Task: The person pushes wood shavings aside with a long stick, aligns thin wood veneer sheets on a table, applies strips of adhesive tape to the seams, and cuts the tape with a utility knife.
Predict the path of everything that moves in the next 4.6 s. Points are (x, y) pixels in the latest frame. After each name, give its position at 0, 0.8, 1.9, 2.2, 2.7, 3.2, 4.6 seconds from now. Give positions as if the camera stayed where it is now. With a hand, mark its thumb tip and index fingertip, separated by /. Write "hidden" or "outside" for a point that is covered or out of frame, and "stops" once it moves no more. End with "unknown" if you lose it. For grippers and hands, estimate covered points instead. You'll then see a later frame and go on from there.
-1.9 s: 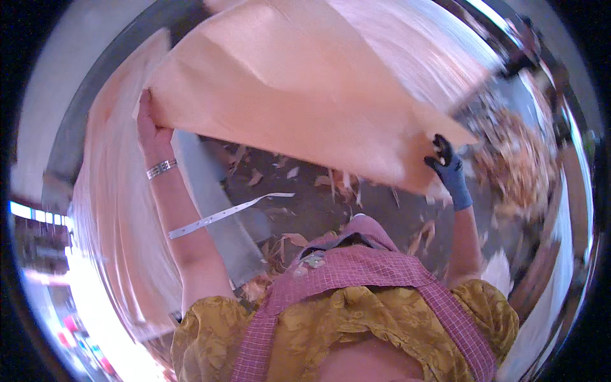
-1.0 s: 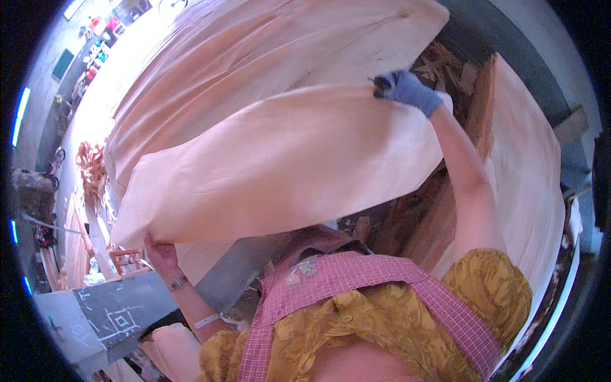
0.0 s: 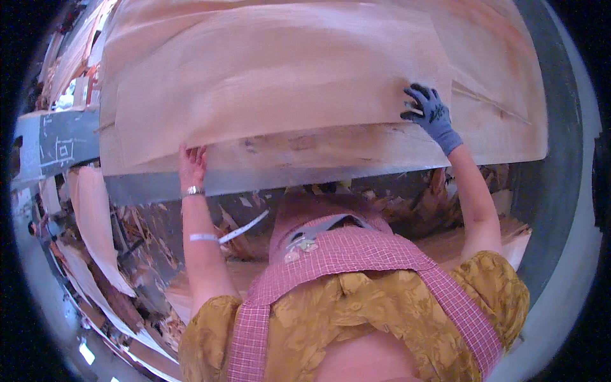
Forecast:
small pale veneer sheet: (282, 76) (282, 85) (305, 79) (300, 104) (297, 117) (293, 67) (293, 67)
utility knife: (411, 105) hidden (414, 112) (439, 149) (429, 160) (356, 126) (451, 171)
white tape strip: (224, 238) (253, 233) (242, 221) (264, 237) (272, 235) (284, 238) (332, 217)
left hand: (183, 142)/(191, 144) (209, 136)/(213, 138) (186, 114)/(191, 115) (223, 142)/(226, 147) (231, 151)/(233, 160) (235, 158)/(203, 169) (318, 133)/(293, 112)
right hand: (407, 113)/(409, 90) (426, 137)/(431, 119) (418, 111)/(419, 98) (441, 145)/(435, 132) (431, 164)/(424, 150) (359, 131)/(353, 123) (456, 183)/(452, 166)

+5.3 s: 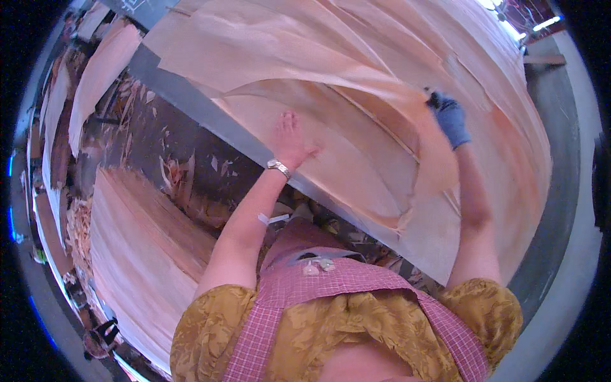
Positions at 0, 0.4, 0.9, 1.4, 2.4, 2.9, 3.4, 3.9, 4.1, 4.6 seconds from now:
small pale veneer sheet: (315, 57) (307, 44) (297, 54) stops
utility knife: (431, 96) (425, 120) (447, 178) (387, 229) (287, 199) (381, 165) (386, 180) (373, 181) (413, 229) (406, 240)
white tape strip: (271, 220) (254, 221) (260, 209) (257, 211) (269, 211) (374, 214) (368, 169) (359, 175) (405, 210) (398, 237)
left hand: (316, 149)/(294, 115) (316, 149)/(300, 114) (313, 144)/(298, 110) (307, 140)/(292, 107) (306, 140)/(288, 104) (328, 145)/(314, 112) (354, 181)/(367, 152) (334, 167)/(351, 151) (330, 156)/(349, 140) (385, 225)/(401, 220)
right hand: (429, 103)/(433, 100) (427, 127)/(425, 121) (445, 183)/(445, 177) (387, 236)/(392, 230) (281, 218)/(276, 210) (367, 179)/(362, 181) (373, 182)/(367, 180) (369, 190)/(371, 191) (402, 224)/(398, 222) (399, 245)/(400, 244)

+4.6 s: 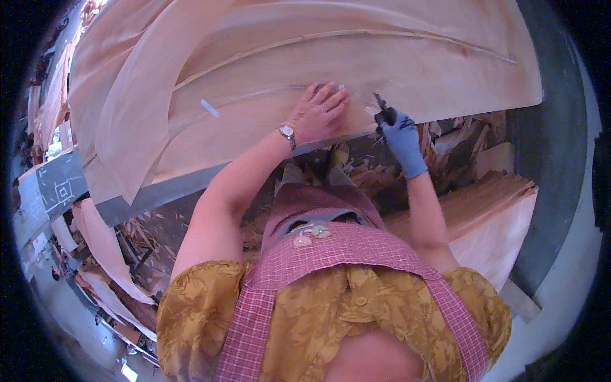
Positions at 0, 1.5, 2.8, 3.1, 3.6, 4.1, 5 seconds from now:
utility knife: (383, 106) (166, 140) (197, 95) (242, 131) (243, 138) (216, 107) (419, 74)
white tape strip: (371, 113) (159, 159) (181, 124) (178, 132) stops
curved veneer patch: (267, 119) (267, 119) (267, 119) (241, 128) (235, 122) (232, 111) (219, 142)
knotty veneer offcut: hidden hidden hidden hidden hidden (224, 142) (239, 171)
left hand: (339, 119)/(347, 100) (182, 169)/(165, 167) (205, 135)/(182, 129) (178, 162)/(172, 163) (206, 162)/(212, 157) (208, 149)/(215, 154) (221, 181)/(225, 179)
right hand: (380, 118)/(383, 116) (168, 152)/(170, 150) (200, 105)/(205, 87) (247, 143)/(246, 126) (250, 150)/(244, 135) (229, 120)/(234, 119) (415, 77)/(423, 68)

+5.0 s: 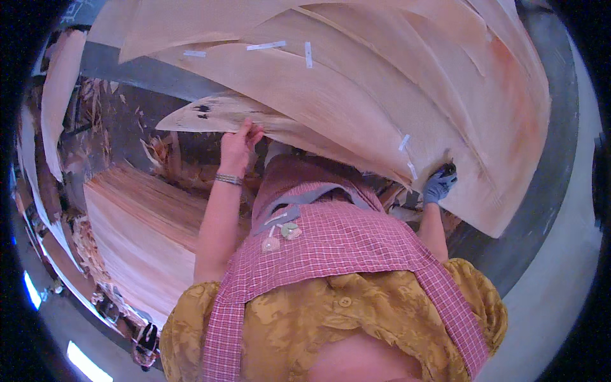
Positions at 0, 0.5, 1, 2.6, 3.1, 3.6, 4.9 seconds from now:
small pale veneer sheet: (248, 14) (248, 14) (248, 14) (248, 14) (248, 14) (248, 14) (359, 108)
utility knife: (449, 165) (436, 149) (394, 74) (382, 143) (400, 145) (419, 147) (419, 179)
long thin bamboo stick: (368, 50) (368, 50) (347, 37) (328, 97) (335, 96) (345, 95) (340, 144)
knotty veneer offcut: (272, 124) (202, 177) hidden hidden hidden hidden hidden
large veneer sheet: (401, 38) (401, 38) outside hidden hidden hidden hidden
left hand: (249, 120)/(250, 121) (150, 177)/(145, 182) (280, 60)/(279, 35) (277, 99)/(271, 70) (279, 93)/(267, 64) (263, 32)/(258, 10) (237, 60)/(226, 37)
right hand: (445, 165)/(453, 163) (433, 148)/(440, 141) (406, 79)/(406, 72) (392, 138)/(396, 135) (402, 144)/(409, 139) (427, 148)/(433, 145) (425, 180)/(430, 172)

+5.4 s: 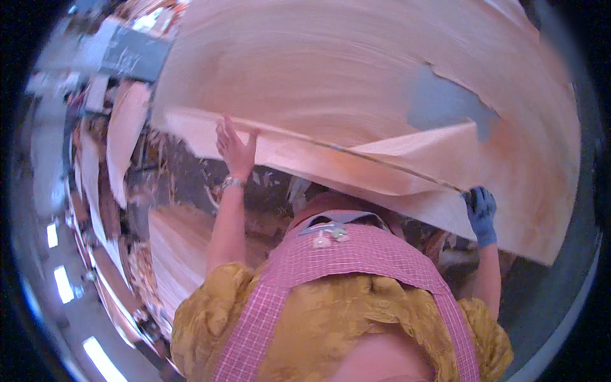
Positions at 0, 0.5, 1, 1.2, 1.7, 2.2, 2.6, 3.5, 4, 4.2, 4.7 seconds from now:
small pale veneer sheet: (344, 164) (310, 138) (296, 121) (289, 94) (385, 55) (380, 63) (380, 63) (390, 76) (405, 70) (388, 70) outside
utility knife: (468, 197) (474, 206) (443, 220) (405, 222) (326, 183) (388, 131) (418, 102) (470, 51) (497, 26) (501, 8) (558, 64)
long thin bamboo stick: (339, 149) (330, 138) (336, 146) (366, 203) (324, 180) (352, 113) (354, 80) outside stops
left hand: (261, 137)/(225, 122) (206, 114)/(224, 116) (178, 64)/(183, 63) (208, 2)/(207, 4) (500, 67)/(493, 41) (304, 108)/(297, 99) (287, 74)/(282, 67) (394, 67)/(395, 68) (326, 113)/(348, 112) (279, 84)/(301, 80) outside
right hand: (469, 195)/(473, 191) (473, 201)/(477, 200) (442, 219)/(445, 217) (409, 226)/(413, 219) (337, 195)/(344, 183) (403, 143)/(411, 135) (433, 106)/(438, 88) (469, 51)/(477, 52) (491, 30)/(493, 40) (497, 11)/(499, 23) (549, 60)/(548, 68)

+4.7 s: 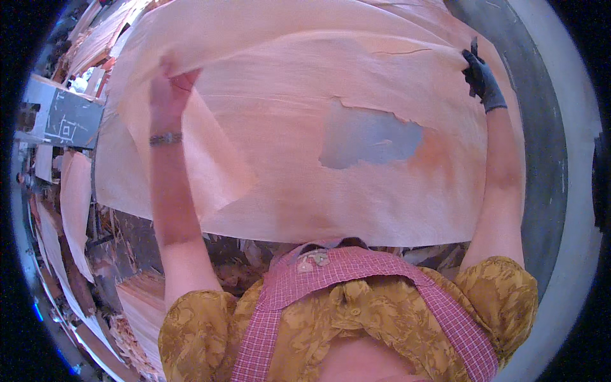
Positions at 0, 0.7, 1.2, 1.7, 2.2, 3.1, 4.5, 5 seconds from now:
small pale veneer sheet: (286, 33) (351, 129) (340, 140) (318, 136) stops
utility knife: (474, 52) (458, 162) (458, 171) (415, 144) (273, 122) (339, 179) (274, 111) (358, 102)
left hand: (165, 56)/(178, 49) (253, 142)/(259, 138) (253, 137)/(248, 139) (288, 140)/(270, 127) (259, 132)/(257, 119) (315, 140)/(306, 123) (296, 120)/(274, 109) (293, 134)/(284, 111)
right hand: (463, 51)/(463, 59) (453, 164)/(452, 168) (452, 172)/(452, 176) (416, 153)/(416, 147) (280, 130)/(286, 125) (354, 185)/(352, 179) (279, 116)/(278, 115) (363, 104)/(364, 100)

